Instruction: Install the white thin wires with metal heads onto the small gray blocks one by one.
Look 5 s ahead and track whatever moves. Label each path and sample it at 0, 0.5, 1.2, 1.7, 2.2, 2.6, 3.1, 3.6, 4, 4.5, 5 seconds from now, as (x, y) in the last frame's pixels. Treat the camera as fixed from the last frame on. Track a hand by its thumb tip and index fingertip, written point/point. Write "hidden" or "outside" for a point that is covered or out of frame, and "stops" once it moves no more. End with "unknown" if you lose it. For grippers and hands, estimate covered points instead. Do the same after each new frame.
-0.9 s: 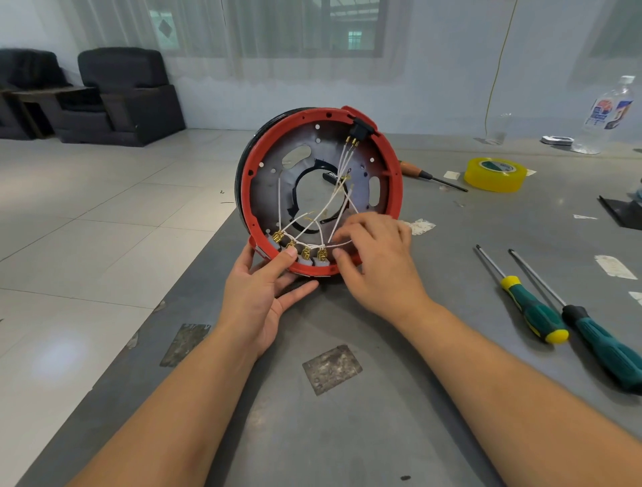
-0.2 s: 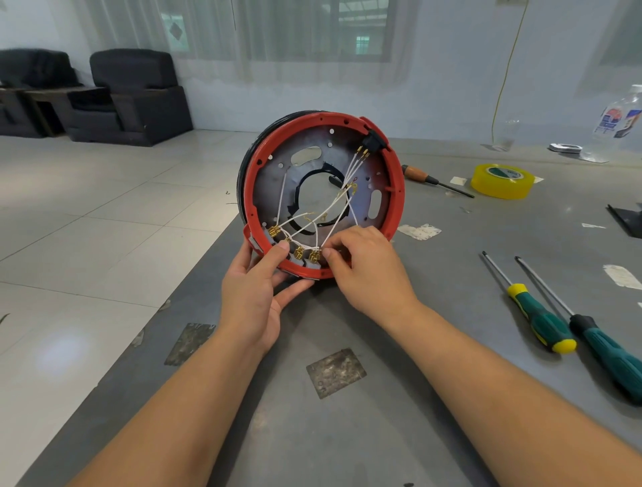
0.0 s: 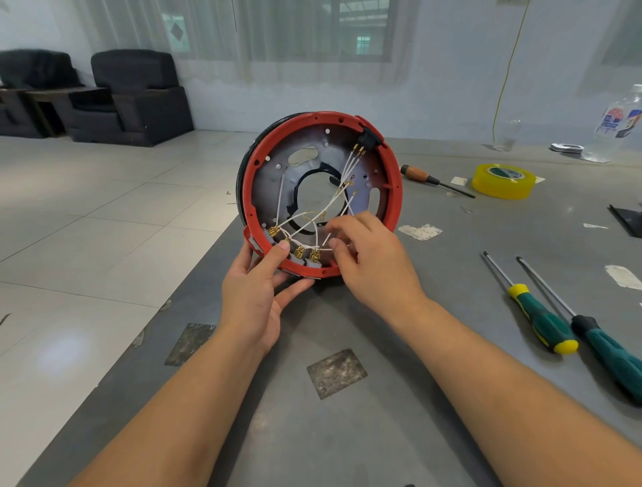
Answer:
red round housing with white wires: (319, 195) (325, 195) (328, 195) (328, 195) (325, 195) (324, 195) (323, 194) (315, 186) (366, 204) (398, 292) (390, 305)
green and yellow screwdriver: (530, 307) (530, 307) (530, 307) (530, 307) (530, 307) (530, 307) (530, 307) (530, 307) (530, 307) (530, 307) (506, 300)
left hand: (289, 246)/(282, 234) (290, 245)/(279, 231) (293, 245)/(280, 229) (293, 245)/(280, 230) (292, 246)/(283, 233) (292, 245)/(280, 232) (294, 248)/(270, 232) (297, 248)/(255, 223) (347, 251)/(292, 220) (393, 356)/(339, 258) (379, 343)/(336, 290)
right hand: (337, 239)/(328, 229) (321, 249)/(320, 250) (327, 243)/(324, 251) (325, 243)/(321, 253) (322, 247)/(318, 254) (322, 248)/(318, 251) (309, 249)/(310, 251) (351, 239)/(380, 190) (419, 242)/(449, 204) (477, 285)/(476, 260) (521, 261)/(513, 259)

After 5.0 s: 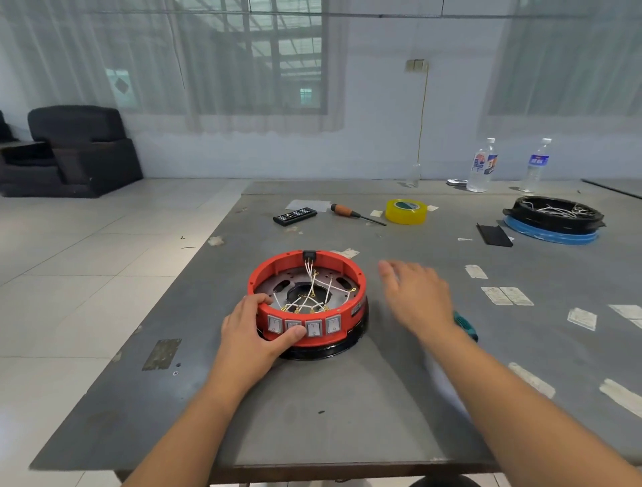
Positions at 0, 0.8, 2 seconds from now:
red round housing with white wires: (308, 302) (305, 300) (300, 290)
green and yellow screwdriver: (393, 294) (368, 289) (364, 293)
large teal and black screwdriver: (459, 321) (389, 308) (376, 290)
left hand: (301, 327)/(272, 298) (294, 316)/(270, 296) (296, 304)/(269, 279)
right hand: (383, 264)/(389, 264) (370, 294)/(379, 309) (379, 292)/(368, 294)

